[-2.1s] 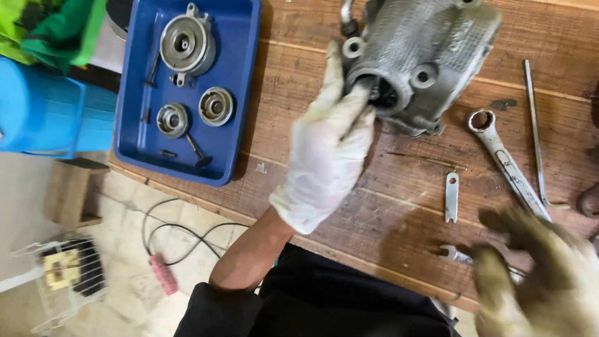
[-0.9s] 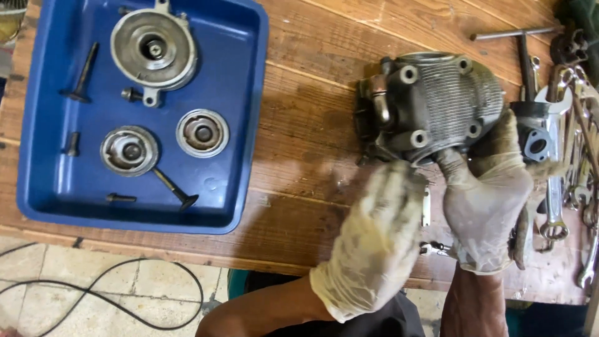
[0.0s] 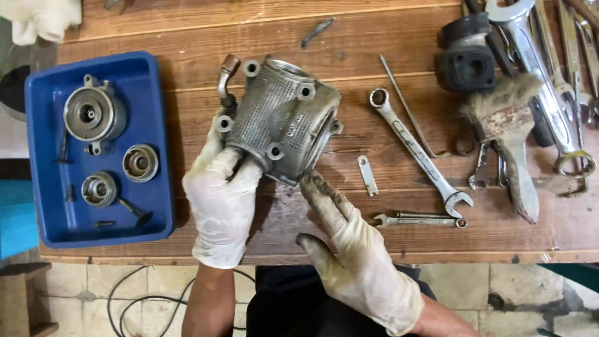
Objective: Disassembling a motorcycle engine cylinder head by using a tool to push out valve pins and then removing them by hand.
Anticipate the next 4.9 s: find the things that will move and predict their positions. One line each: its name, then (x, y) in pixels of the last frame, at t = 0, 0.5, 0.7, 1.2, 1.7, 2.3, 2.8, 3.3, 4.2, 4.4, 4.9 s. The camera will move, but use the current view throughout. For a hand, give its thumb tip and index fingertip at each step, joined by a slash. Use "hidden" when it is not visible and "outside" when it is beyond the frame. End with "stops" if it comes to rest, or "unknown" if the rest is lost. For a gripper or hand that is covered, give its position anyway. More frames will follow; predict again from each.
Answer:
grey metal cylinder head: (279, 122) (283, 122) (281, 123) (281, 120) (280, 122) (256, 113) (265, 109) (278, 123) stops
long steel bolt: (423, 214) (423, 214) (423, 214) (423, 214) (390, 193) (329, 155) hidden hidden hidden hidden hidden
left hand: (257, 157)/(249, 150) (248, 154)/(245, 151) (249, 156)/(242, 149) (260, 143)/(256, 133) (247, 149)/(239, 164) (212, 124)/(205, 111) (224, 128)/(215, 107) (239, 149)/(233, 141) (247, 158)/(240, 144) (242, 153)/(237, 147) (248, 157)/(237, 141)
right hand: (304, 240)/(308, 186) (462, 197)/(474, 167) (462, 192)/(468, 162) (480, 204)/(488, 180) (424, 231)/(401, 200) (344, 176)/(358, 151) (279, 161)/(282, 138) (290, 177)/(288, 158) (291, 167)/(291, 159) (290, 165)/(293, 161) (287, 168)/(289, 155)

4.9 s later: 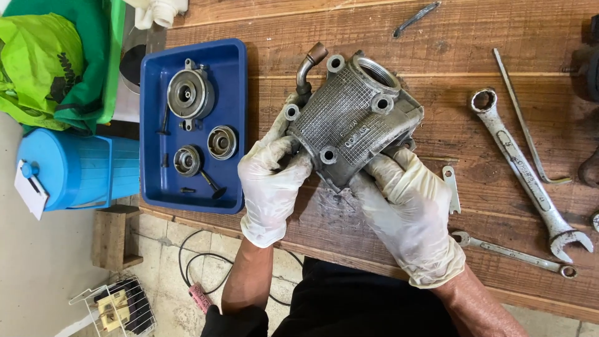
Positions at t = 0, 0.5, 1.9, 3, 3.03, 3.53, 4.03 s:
grey metal cylinder head: (354, 120) (355, 120) (337, 119) (326, 125) stops
long steel bolt: hidden hidden (595, 199) (577, 165) stops
left hand: (313, 151)/(305, 134) (313, 152)/(306, 134) (292, 131)/(284, 108) (279, 147)/(285, 148) (277, 152)/(282, 153) unknown
right hand: (351, 169)/(356, 156) (360, 182)/(366, 161) outside outside outside (562, 220)/outside outside

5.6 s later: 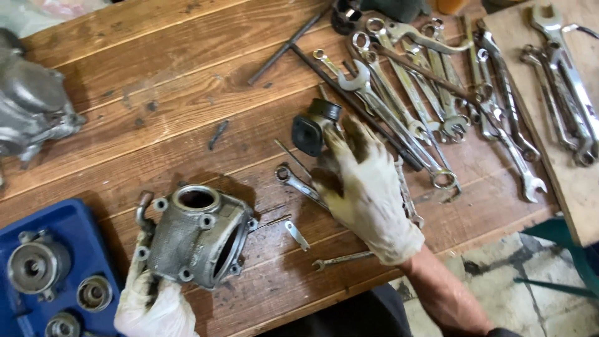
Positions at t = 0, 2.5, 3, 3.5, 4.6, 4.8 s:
long steel rod tool: hidden hidden (302, 265) (273, 278) (263, 278) (265, 279)
right hand: (312, 181)/(326, 127) (402, 119)/(409, 112) (331, 271)/(321, 254) (296, 289)/(296, 279) (276, 300)/(278, 255) (282, 297)/(286, 275)

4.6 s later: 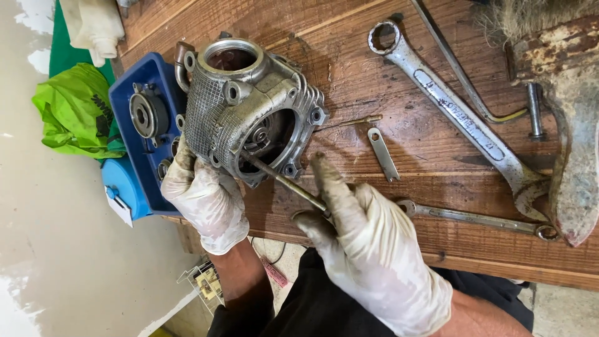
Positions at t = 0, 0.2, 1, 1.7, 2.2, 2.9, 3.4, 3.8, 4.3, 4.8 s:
long steel rod tool: (295, 188) (292, 190) (288, 196) (293, 199) (296, 196) (293, 200) (299, 199) (301, 199) (287, 201) (294, 193)
left hand: (205, 152)/(186, 129) (206, 151)/(188, 128) (208, 154)/(190, 131) (213, 147)/(191, 130) (210, 151)/(211, 161) (210, 158)/(192, 140) (207, 162)/(187, 140) (206, 160)/(187, 135) (209, 162)/(190, 143) (274, 188)/(198, 132)
right hand: (309, 221)/(322, 166) (311, 222)/(322, 196) (293, 232)/(309, 188) (301, 226)/(309, 212) (316, 221)/(315, 206) (311, 228)/(327, 221) (329, 213)/(345, 262) (329, 216)/(356, 256) (307, 235)/(299, 189) (330, 223)/(317, 195)

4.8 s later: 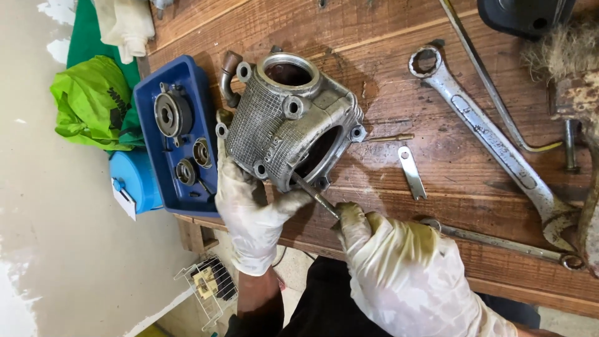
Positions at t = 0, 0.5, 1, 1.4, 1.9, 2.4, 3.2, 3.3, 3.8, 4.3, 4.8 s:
left hand: (307, 198)/(237, 139) (297, 194)/(248, 141) (300, 189)/(241, 139) (298, 194)/(238, 138) (303, 186)/(234, 134) (298, 181)/(242, 136) (303, 164)/(235, 131) (302, 165)/(236, 132) (304, 165)/(240, 131) (311, 164)/(244, 133) (311, 165)/(240, 130)
right hand: (361, 236)/(350, 207) (342, 226)/(323, 209) (341, 224)/(330, 222) (342, 223)/(328, 213) (349, 245)/(350, 209) (359, 224)/(374, 271) (344, 247)/(365, 247) (345, 246)/(367, 246) (338, 244)/(359, 249) (358, 235)/(372, 245) (355, 235)/(381, 265)

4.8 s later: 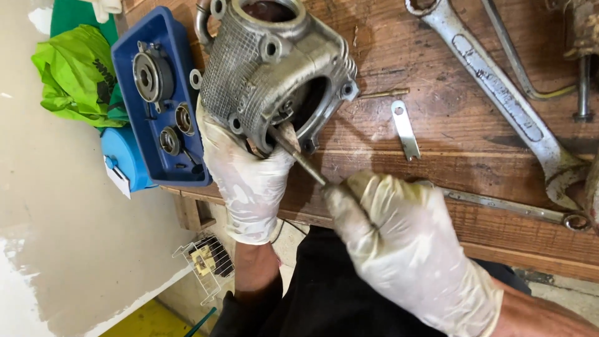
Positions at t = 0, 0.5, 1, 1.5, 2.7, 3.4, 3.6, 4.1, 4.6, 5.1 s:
grey metal cylinder head: (271, 73) (250, 77) (246, 94) (233, 92) (254, 80) (293, 64) (299, 70) (304, 75) (286, 86) (257, 122)
long steel rod tool: (309, 168) (312, 167) (327, 160) (319, 169) (326, 174) (321, 168) (321, 168) (324, 162) (324, 162) (340, 142)
left hand: (292, 124)/(213, 83) (270, 162)/(206, 83) (233, 139)/(225, 106) (314, 145)/(154, 104) (295, 136)/(197, 60) (326, 136)/(231, 32) (324, 119)/(258, 37) (313, 112)/(257, 38) (312, 172)/(172, 93) (248, 149)/(229, 121)
right hand: (334, 195)/(361, 228) (335, 194)/(331, 172) (336, 191)/(344, 181) (328, 200)/(333, 211) (342, 200)/(360, 233) (336, 200)/(345, 192) (338, 193)/(355, 203) (346, 189)/(368, 205) (348, 192)/(362, 180) (370, 175)/(351, 144)

